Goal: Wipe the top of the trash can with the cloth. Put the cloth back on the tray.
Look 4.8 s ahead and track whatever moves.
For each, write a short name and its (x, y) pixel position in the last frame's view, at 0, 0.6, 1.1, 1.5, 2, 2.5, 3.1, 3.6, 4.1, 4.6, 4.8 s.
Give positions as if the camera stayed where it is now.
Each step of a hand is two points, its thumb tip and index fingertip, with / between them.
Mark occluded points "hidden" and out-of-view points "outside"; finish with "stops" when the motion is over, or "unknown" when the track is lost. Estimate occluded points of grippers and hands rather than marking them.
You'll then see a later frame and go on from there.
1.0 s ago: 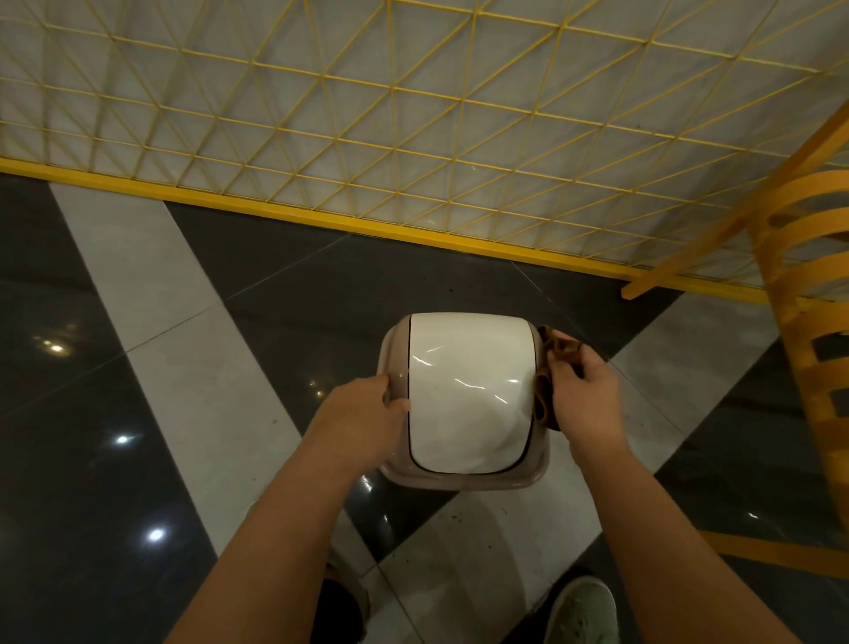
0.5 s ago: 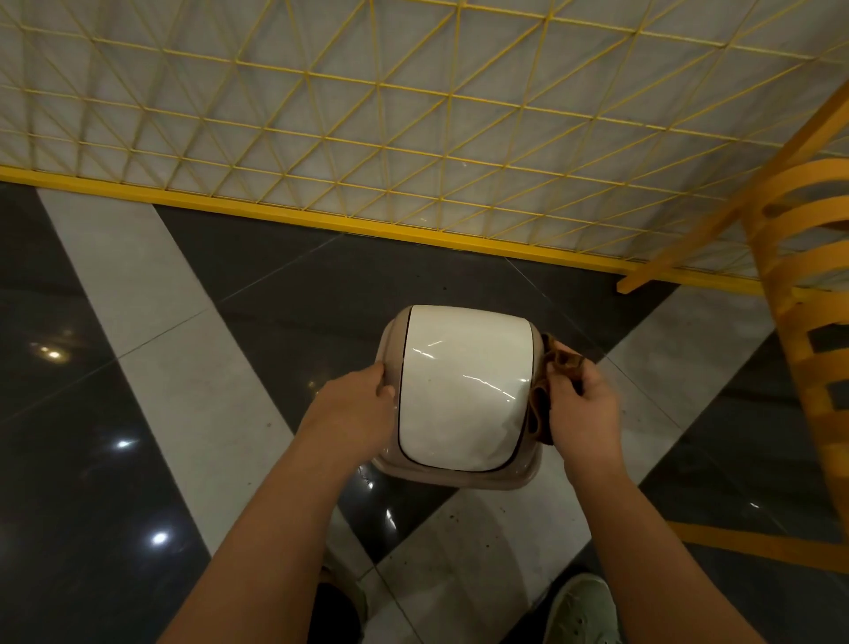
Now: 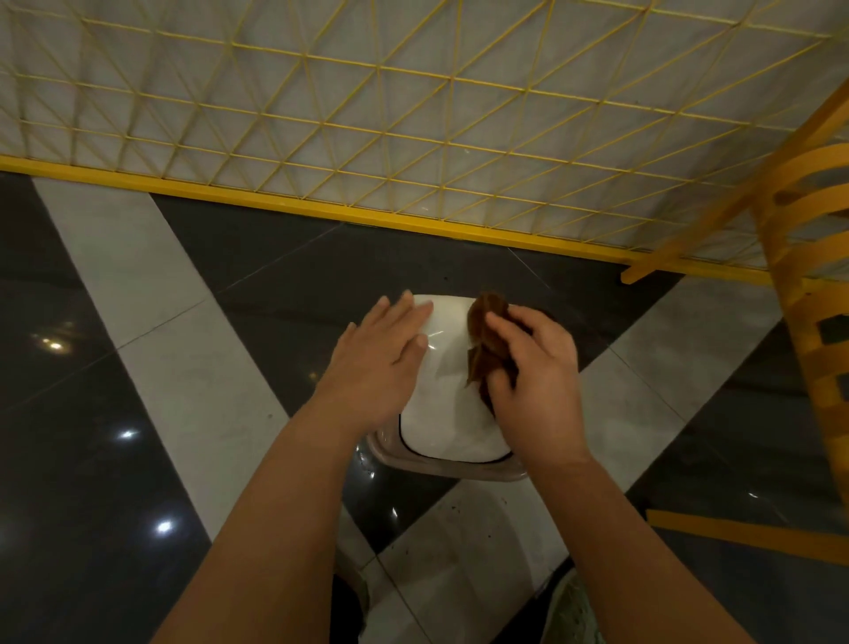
brown cloth: (487, 345) (440, 410) (517, 452) (512, 440) (506, 520) (505, 414) (647, 421) (603, 373) (745, 193) outside outside
left hand: (420, 330)/(428, 290) (422, 312)/(438, 295) (442, 355)/(428, 291) (442, 354)/(426, 291) (445, 356)/(427, 286) (496, 353)/(509, 362) (635, 415)/(639, 379) (617, 289)/(619, 292) outside/(732, 232) outside/(825, 218) outside/(830, 190)
right hand: (497, 362)/(498, 310) (409, 456)/(393, 410) (531, 473)/(503, 435) (521, 465)/(497, 438) (524, 508)/(495, 477) (527, 441)/(526, 342) (722, 390)/(673, 346) (690, 349)/(610, 346) (792, 199)/(720, 192) outside outside

